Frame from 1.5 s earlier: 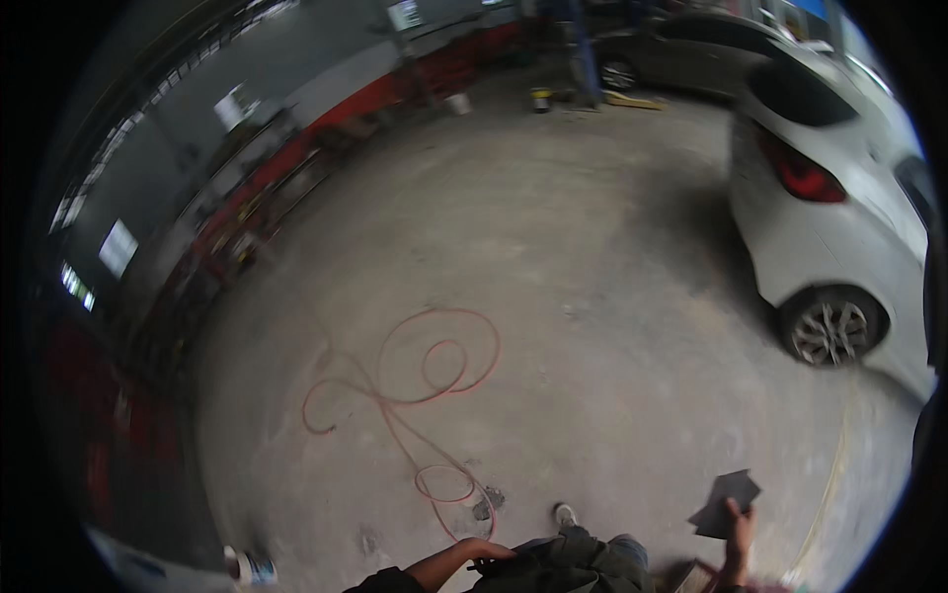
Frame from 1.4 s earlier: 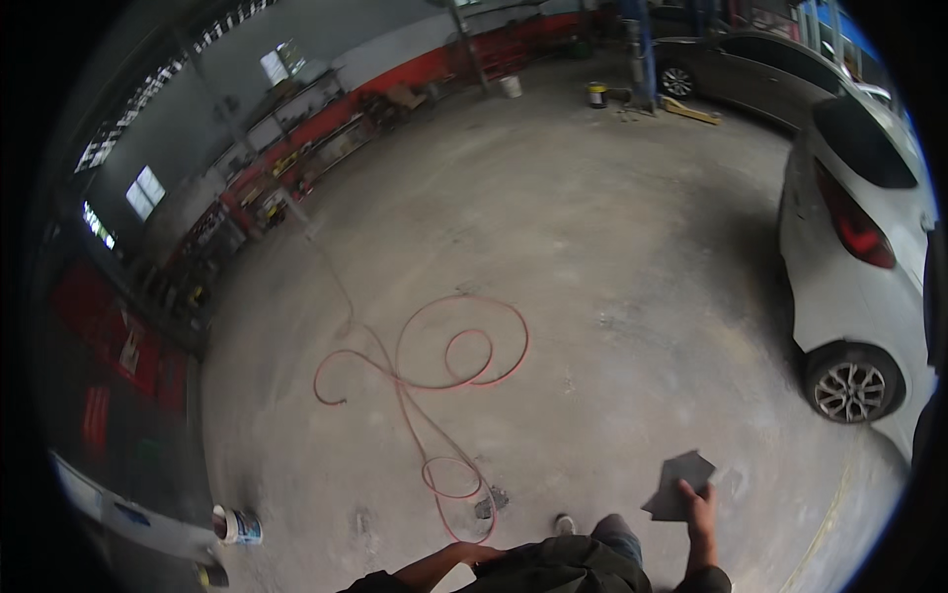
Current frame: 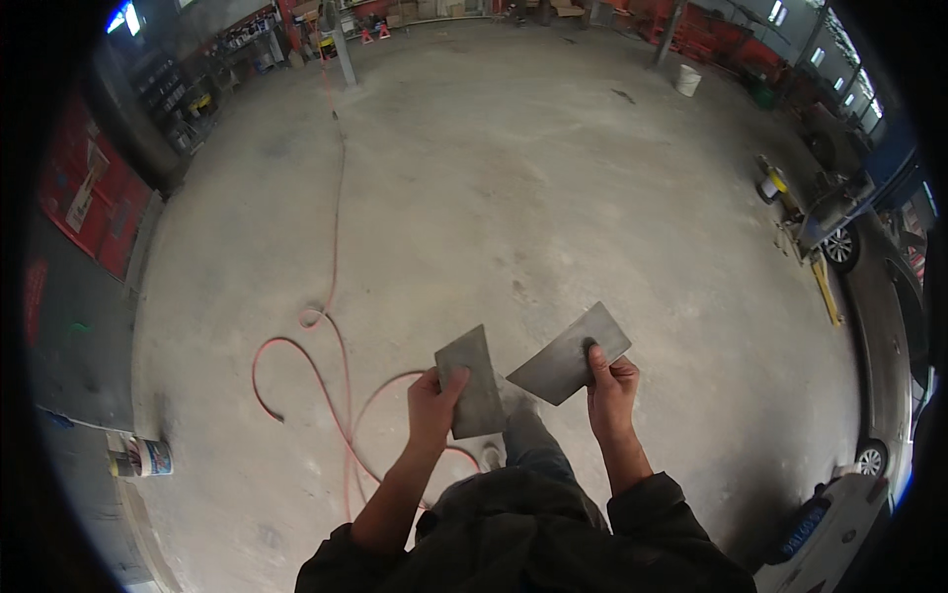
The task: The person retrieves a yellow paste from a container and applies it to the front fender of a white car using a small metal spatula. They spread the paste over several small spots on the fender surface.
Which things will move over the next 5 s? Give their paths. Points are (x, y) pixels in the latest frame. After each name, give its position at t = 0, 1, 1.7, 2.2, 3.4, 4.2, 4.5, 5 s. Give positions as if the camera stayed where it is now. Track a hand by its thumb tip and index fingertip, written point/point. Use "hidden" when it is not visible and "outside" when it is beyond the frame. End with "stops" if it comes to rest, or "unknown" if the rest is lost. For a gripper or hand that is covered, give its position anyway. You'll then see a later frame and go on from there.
metal spatula blade: (471, 382) (373, 70) (391, 15) (396, 2) outside outside stops
metal spatula blade: (570, 354) (415, 52) (408, 12) outside outside stops
left hand: (463, 372)/(464, 373) (370, 67)/(372, 71) (398, 10)/(399, 12) outside/(402, 1) outside outside stops
right hand: (595, 348)/(584, 352) (413, 53)/(413, 52) (406, 10)/(406, 13) outside outside stops

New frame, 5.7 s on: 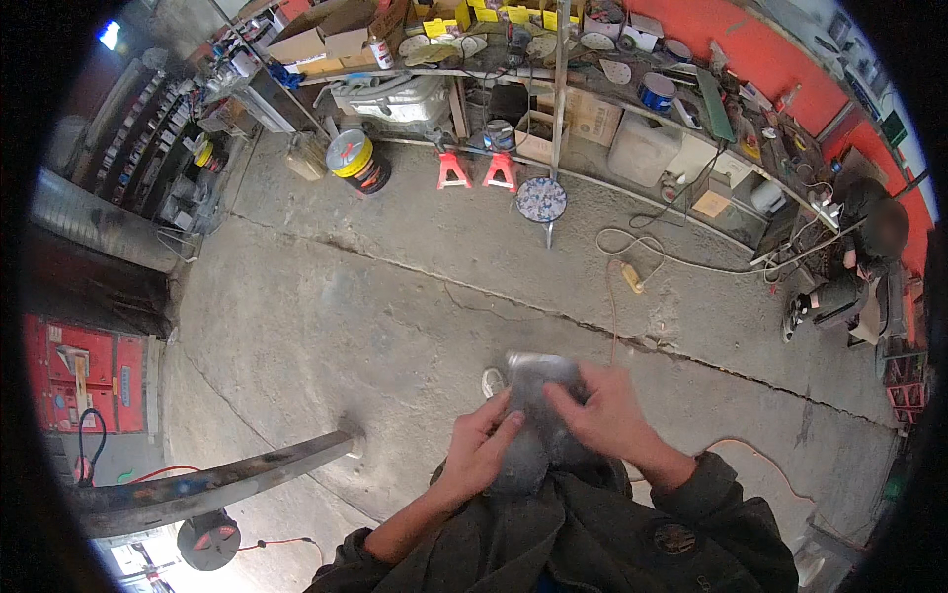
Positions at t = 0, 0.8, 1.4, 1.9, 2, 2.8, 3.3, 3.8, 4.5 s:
metal spatula blade: (518, 452) (501, 433) (497, 377) (494, 368) (494, 374) (465, 369) (460, 336) (463, 385) (597, 206)
metal spatula blade: (545, 394) (534, 412) (549, 395) (535, 390) (534, 392) (493, 408) (579, 336) (651, 407) (695, 226)
left hand: (520, 418)/(522, 392) (497, 403)/(510, 391) (501, 357)/(493, 350) (503, 370)/(497, 347) (504, 376)/(503, 357) (441, 326)/(450, 335) (457, 308)/(452, 321) (472, 367)/(470, 377) (604, 184)/(616, 193)
right hand: (548, 394)/(563, 389) (538, 395)/(538, 386) (550, 369)/(547, 368) (533, 368)/(535, 370) (534, 369)/(537, 370) (505, 380)/(504, 359) (583, 351)/(587, 349) (646, 393)/(644, 398) (706, 211)/(698, 216)

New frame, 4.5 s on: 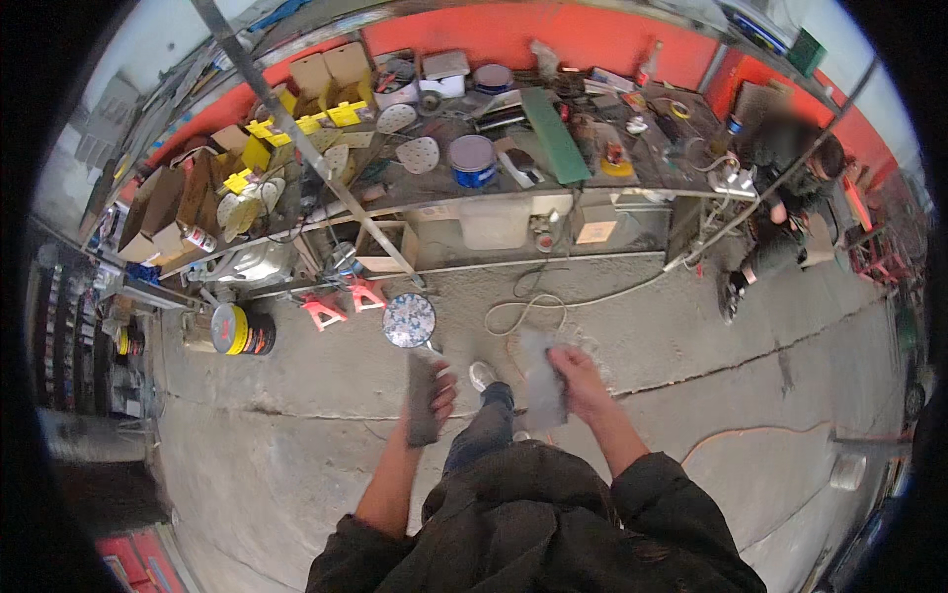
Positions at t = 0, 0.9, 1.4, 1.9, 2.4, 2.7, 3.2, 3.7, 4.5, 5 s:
metal spatula blade: (422, 397) (425, 257) (427, 228) (449, 209) (444, 221) (421, 241) (431, 255) (408, 268) (438, 255) (487, 265)
metal spatula blade: (542, 380) (458, 299) (448, 264) (433, 262) (429, 263) (440, 253) (446, 274) (428, 283) (447, 275) (466, 262)
round pale can lid: (471, 153) (471, 153) (471, 153) (471, 153) (471, 153) (471, 153) (488, 172) (440, 149) (429, 189) (429, 189)
left hand: (422, 366)/(442, 366) (396, 258)/(404, 262) (387, 268)/(406, 267) (435, 275)/(432, 272) (418, 270)/(424, 270) (431, 262)/(434, 264) (435, 282)/(440, 287) (418, 295)/(420, 293) (444, 287)/(446, 291) (451, 261)/(454, 253)
right hand: (554, 353)/(546, 359) (451, 286)/(474, 287) (448, 254)/(468, 258) (455, 230)/(458, 236) (464, 243)/(465, 247) (478, 237)/(474, 238) (500, 175)/(506, 158) (453, 146)/(456, 141) (443, 257)/(442, 266) (488, 277)/(471, 272)

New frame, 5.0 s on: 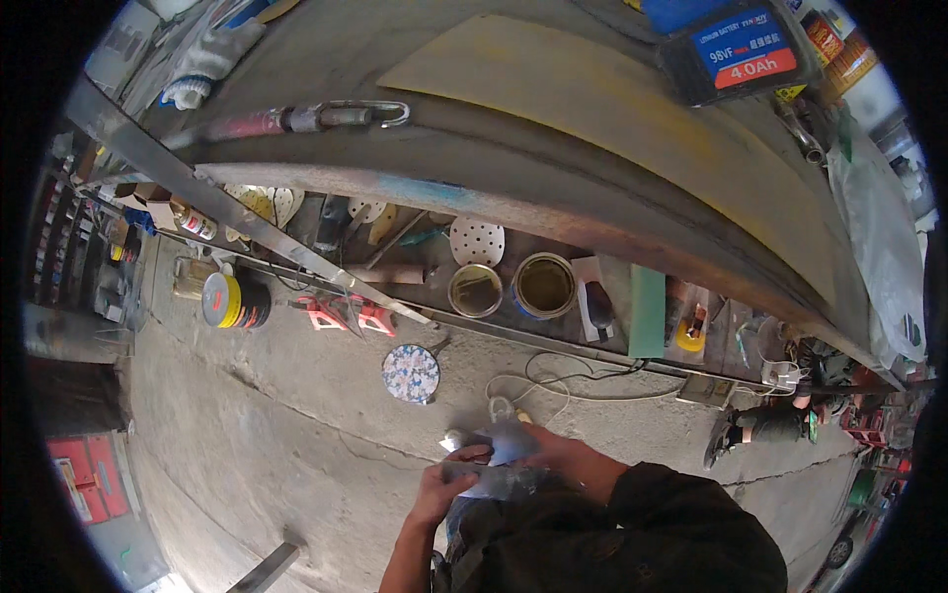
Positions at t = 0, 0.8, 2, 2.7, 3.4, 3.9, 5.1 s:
metal spatula blade: (511, 440) (561, 272) (549, 274) (543, 271) (562, 307) (492, 420) (453, 447)
metal spatula blade: (492, 480) (465, 479) (455, 474) (452, 475) (454, 449) (443, 452) (450, 478)
left hand: (477, 479)/(482, 453) (449, 479)/(452, 460) (439, 478)/(443, 462) (436, 482)/(440, 467) (432, 449)/(436, 439) (410, 442)/(420, 432) (416, 476)/(424, 468)
right hand: (508, 464)/(491, 434) (554, 273)/(566, 272) (549, 273)/(562, 267) (542, 273)/(552, 273) (573, 307)/(579, 300) (543, 424)/(511, 423) (471, 455)/(463, 439)

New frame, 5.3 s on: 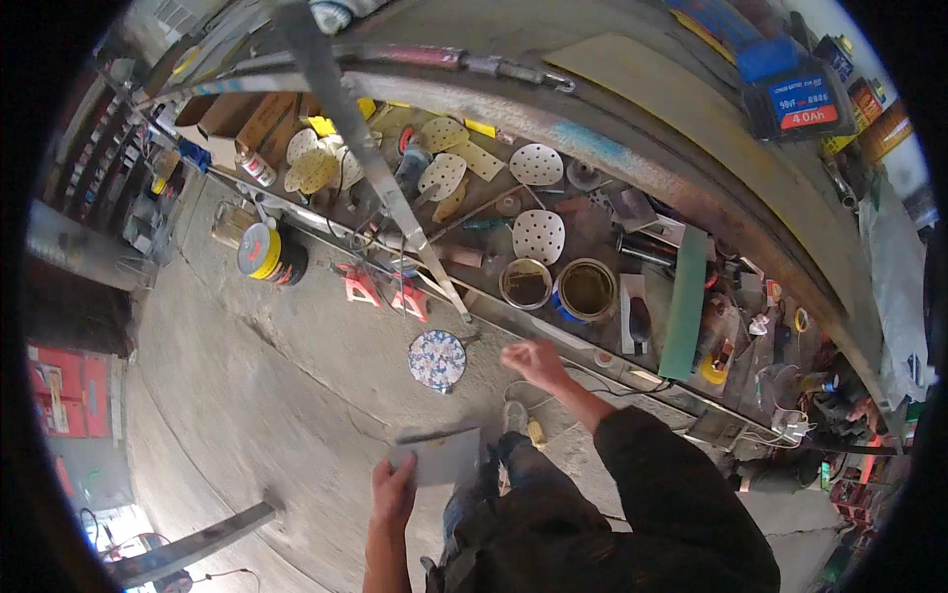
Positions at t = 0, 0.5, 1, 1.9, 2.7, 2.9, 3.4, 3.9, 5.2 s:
metal spatula blade: (434, 436) (420, 458) (439, 454) (438, 448) (338, 580) (331, 569) outside outside hidden
metal spatula blade: (437, 460) (415, 483) (426, 476) (438, 475) outside outside outside outside hidden
round pale can lid: (524, 283) (523, 283) (515, 276) (582, 291) hidden hidden hidden hidden hidden
left hand: (411, 458)/(414, 451) (390, 483)/(393, 475) (400, 473)/(403, 466) (415, 472)/(419, 461) (332, 592)/(343, 582) outside outside outside unknown
right hand: (504, 365)/(504, 353) (520, 309)/(522, 308) (516, 303)/(522, 298) (610, 310)/(613, 319) (405, 459)/(403, 462) (325, 571)/(330, 576) outside outside unknown

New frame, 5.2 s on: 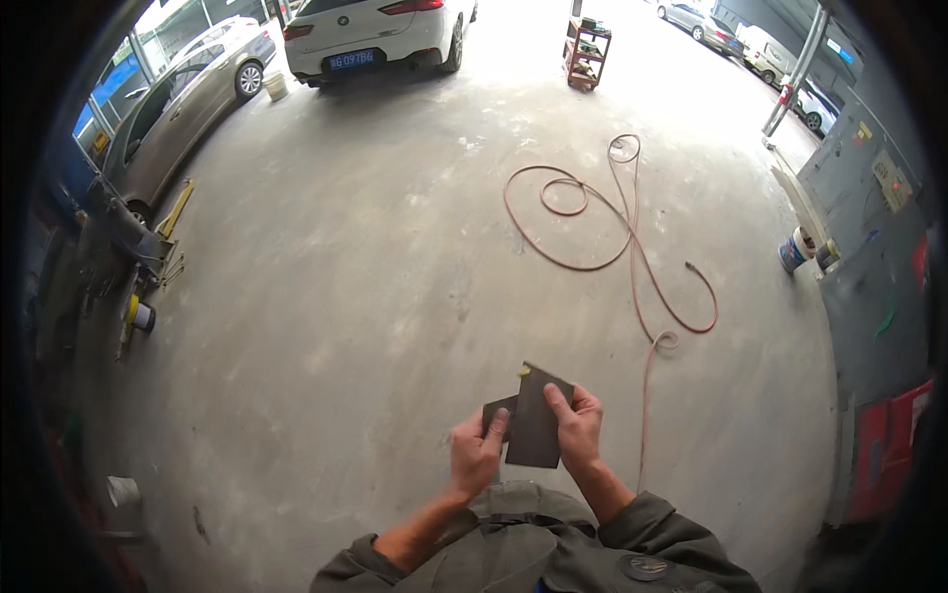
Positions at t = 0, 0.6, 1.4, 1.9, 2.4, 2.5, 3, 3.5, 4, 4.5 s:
metal spatula blade: (539, 417) (554, 97) (534, 21) (529, 2) outside outside outside outside stops
metal spatula blade: (501, 418) (524, 110) (512, 23) (514, 5) outside outside outside outside stops
left hand: (507, 422)/(505, 423) (508, 98)/(510, 106) (506, 19)/(508, 24) (510, 2)/(512, 5) outside outside outside outside stops
right hand: (554, 395)/(550, 400) (566, 96)/(560, 93) (535, 23)/(531, 18) (527, 5)/(522, 2) outside outside outside outside stops

